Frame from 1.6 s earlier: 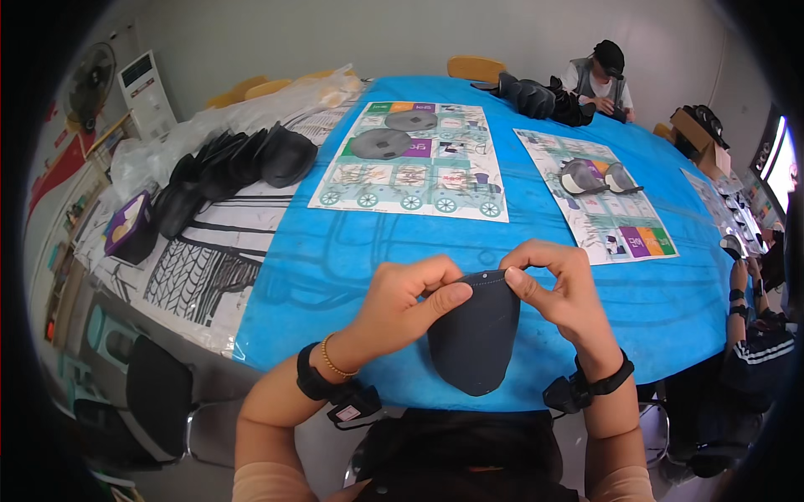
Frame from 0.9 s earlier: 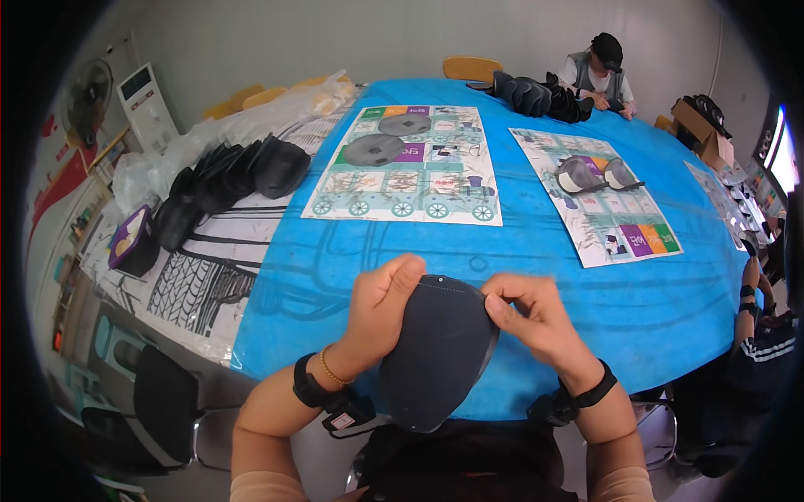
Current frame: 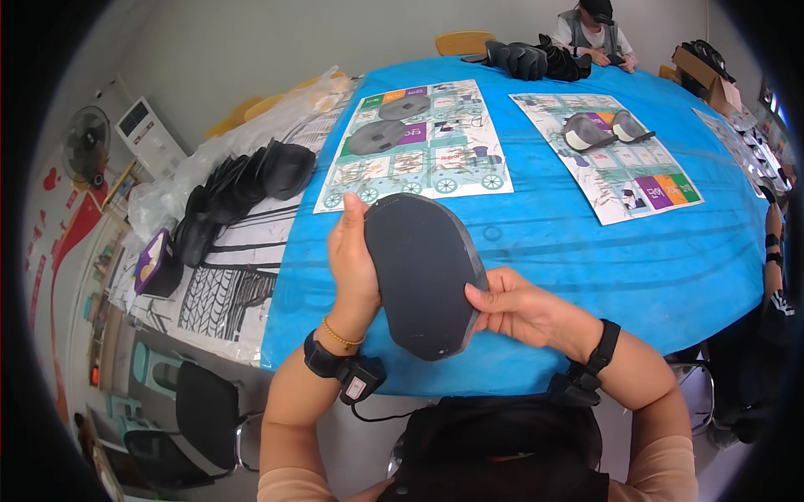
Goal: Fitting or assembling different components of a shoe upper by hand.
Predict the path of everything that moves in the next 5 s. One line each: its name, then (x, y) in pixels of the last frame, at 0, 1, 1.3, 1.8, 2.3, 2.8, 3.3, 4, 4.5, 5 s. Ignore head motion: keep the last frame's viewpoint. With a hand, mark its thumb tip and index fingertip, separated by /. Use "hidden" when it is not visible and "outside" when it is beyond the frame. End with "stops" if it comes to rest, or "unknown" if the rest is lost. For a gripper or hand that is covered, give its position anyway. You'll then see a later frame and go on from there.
black molded shoe heel piece: (425, 274) (470, 254) (501, 288) (450, 259) (470, 308) (516, 267) (510, 296) (510, 307) (520, 302) (502, 313)
left hand: (347, 192)/(392, 217) (451, 262)/(450, 253) (472, 313)/(472, 298) (397, 207)/(443, 224) (439, 240)/(462, 260) (433, 233)/(450, 253) (434, 274)/(461, 289) (490, 290)/(492, 279) (495, 286)/(458, 305) (455, 250)/(457, 264)
right hand: (471, 283)/(440, 299) (507, 224)/(480, 244) (506, 212)/(477, 238) (517, 215)/(475, 238) (511, 312)/(488, 294) (523, 329)/(527, 303) (567, 294)/(527, 284) (566, 294)/(523, 293) (579, 295)/(540, 290) (510, 373)/(493, 333)

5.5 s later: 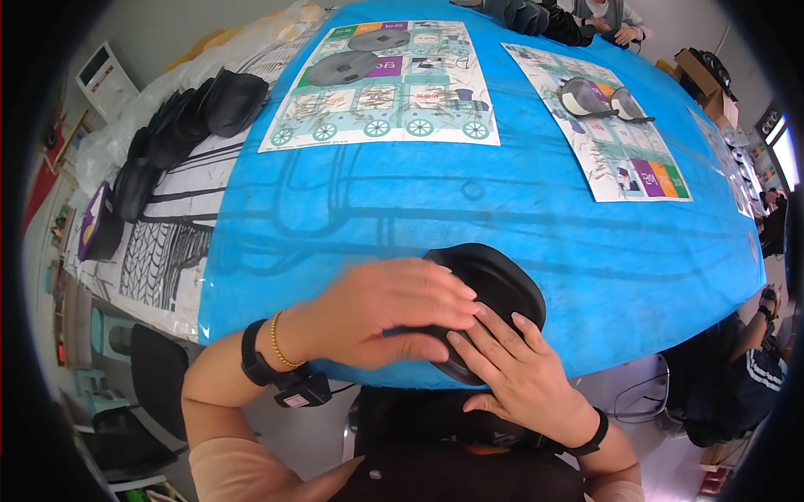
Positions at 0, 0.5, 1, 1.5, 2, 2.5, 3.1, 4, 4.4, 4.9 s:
black molded shoe heel piece: (487, 301) (476, 314) (467, 311) (460, 296) (469, 293) (462, 257) (426, 231) (427, 202) (112, 148) (140, 182)
left hand: (440, 354)/(464, 297) (414, 327)/(449, 324) (415, 332)/(425, 330) (421, 305)/(430, 269) (421, 301)/(422, 278) (385, 234)/(403, 262) (345, 195)/(382, 217) (367, 188)/(388, 179) (122, 180)/(116, 158) (133, 218)/(127, 197)
right hand: (462, 408)/(454, 336) (514, 380)/(490, 361) (493, 368)/(471, 324) (479, 301)/(437, 270) (514, 331)/(485, 285) (533, 276)/(494, 277) (483, 251)/(480, 279) (484, 260)/(476, 264) (478, 258)/(466, 257) (486, 250)/(475, 257)

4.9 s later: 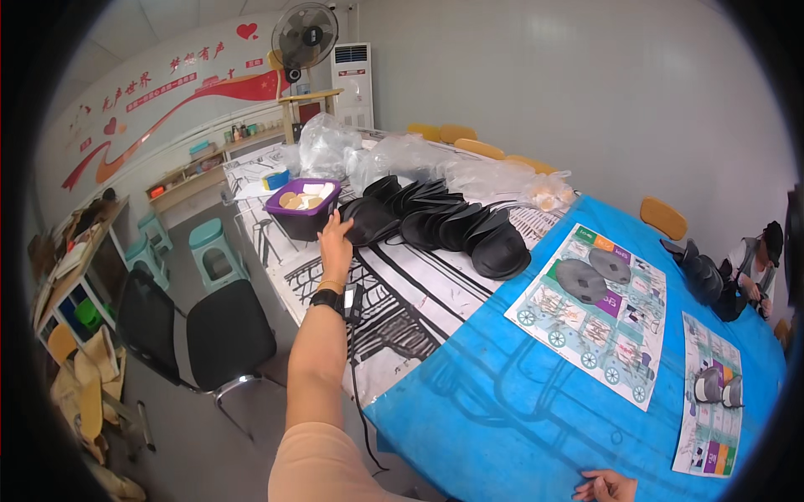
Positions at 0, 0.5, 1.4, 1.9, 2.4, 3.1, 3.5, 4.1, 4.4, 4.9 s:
black molded shoe heel piece: (369, 220) (369, 220) (583, 452) (607, 438) (604, 463) (577, 474) (604, 386) (364, 214) (371, 226) (371, 226)
left hand: (341, 236)/(349, 217) (352, 236)/(340, 229) (588, 403)/(591, 398) (598, 474)/(590, 469) (579, 471)/(574, 457) (583, 465)/(590, 442) (575, 377)/(567, 358) (343, 217)/(331, 207) (334, 215)/(313, 204) (473, 466)/(494, 447)
right hand: (597, 473)/(582, 473) (596, 472)/(584, 472) (598, 482)/outside (589, 483)/(568, 492) (596, 489)/(575, 489) (592, 487)/(582, 471) outside/(592, 484) outside outside outside

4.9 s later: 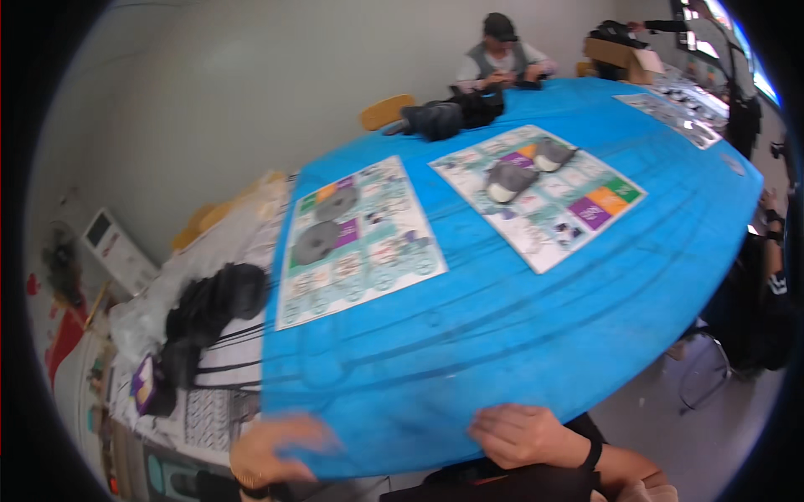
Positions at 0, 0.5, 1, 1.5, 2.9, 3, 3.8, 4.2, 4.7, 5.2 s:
gray heel piece with white patch: (510, 181) (510, 181) (510, 181) (510, 181) (510, 181) (510, 181) (510, 181) (510, 181) (501, 175) (494, 272)
left hand: (291, 463)/(296, 439) (416, 460)/(423, 460) (518, 383)/(523, 387) (569, 363)/(574, 367) (532, 394)/(543, 388) (525, 398)/(535, 391) (407, 490)/(437, 468) (465, 246)/(434, 202) (512, 198)/(469, 158) (489, 318)/(469, 240)
right hand: (488, 431)/(482, 419) (544, 398)/(537, 370) (537, 394)/(532, 368) (528, 387)/(525, 360) (517, 384)/(518, 358) (517, 383)/(517, 357) (577, 352)/(569, 343) (572, 336)/(565, 303) (563, 345)/(559, 320) (569, 338)/(564, 313)

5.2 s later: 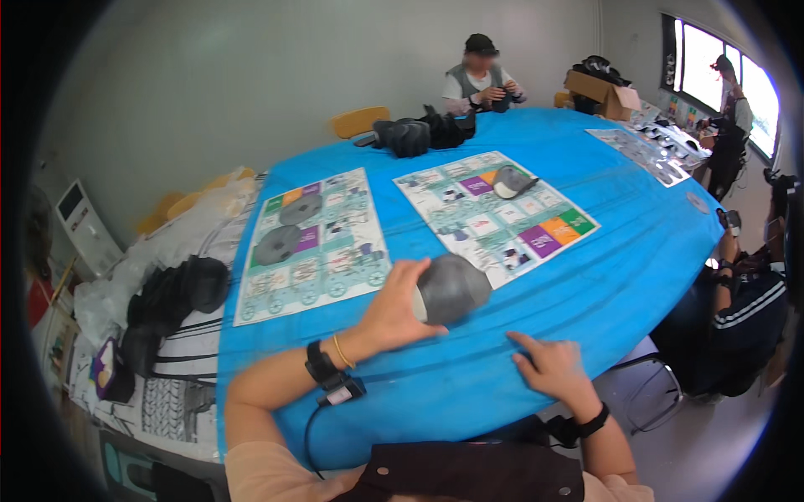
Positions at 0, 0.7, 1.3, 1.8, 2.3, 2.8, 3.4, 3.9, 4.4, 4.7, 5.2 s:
gray heel piece with white patch: (450, 290) (420, 342) stops
gray and black fabric lining: (278, 243) (289, 242) (287, 164) (324, 142) (433, 179) (476, 151) (443, 185) (439, 160) (427, 188) (439, 191) (433, 190)
left hand: (443, 332)/(430, 259) (296, 259)/(281, 240) (250, 150)/(260, 175) (308, 143)/(296, 138) (406, 211)/(419, 168) (403, 205)/(352, 110) (447, 197)/(406, 130) (450, 187)/(425, 136) (429, 178)/(422, 150) (442, 181)/(431, 152) (450, 177)/(440, 158)
right hand: (518, 357)/(515, 334) (532, 356)/(530, 338) (587, 168)/(593, 146) (513, 158)/(521, 128) (440, 187)/(459, 134) (509, 145)/(519, 146) (480, 171)/(489, 185) (475, 167)/(452, 166) (448, 185)/(453, 164) (456, 178)/(461, 168) (449, 185)/(461, 165)

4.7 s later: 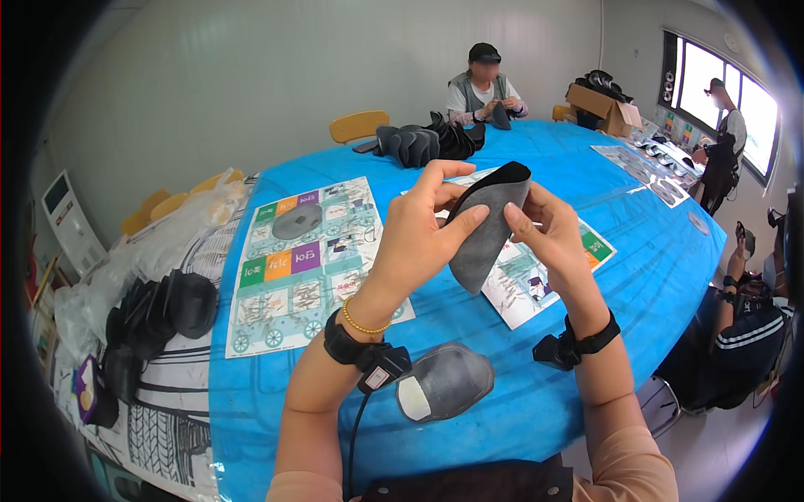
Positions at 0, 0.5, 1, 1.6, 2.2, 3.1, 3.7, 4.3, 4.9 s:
gray heel piece with white patch: (445, 383) (445, 383) (445, 383) (445, 383) (445, 383) (632, 319) (579, 322) (557, 334) (554, 336)
gray and black fabric lining: (487, 223) (481, 223) (470, 226) (504, 206) (394, 399) (588, 332) (514, 324) (508, 326) (511, 330)
left hand: (487, 210)/(472, 174) (502, 209)/(481, 181) (475, 197)/(467, 187) (480, 219)/(474, 215) (426, 365)/(422, 366) (592, 292)/(585, 289) (510, 317)/(504, 310) (507, 322)/(488, 319) (511, 332)/(492, 322)
right hand: (502, 208)/(499, 193) (492, 214)/(501, 190) (502, 246)/(521, 174) (529, 254)/(543, 181) (499, 384)/(489, 404) (662, 318)/(607, 286) (518, 361)/(570, 285) (514, 366)/(553, 302) (513, 369)/(549, 306)

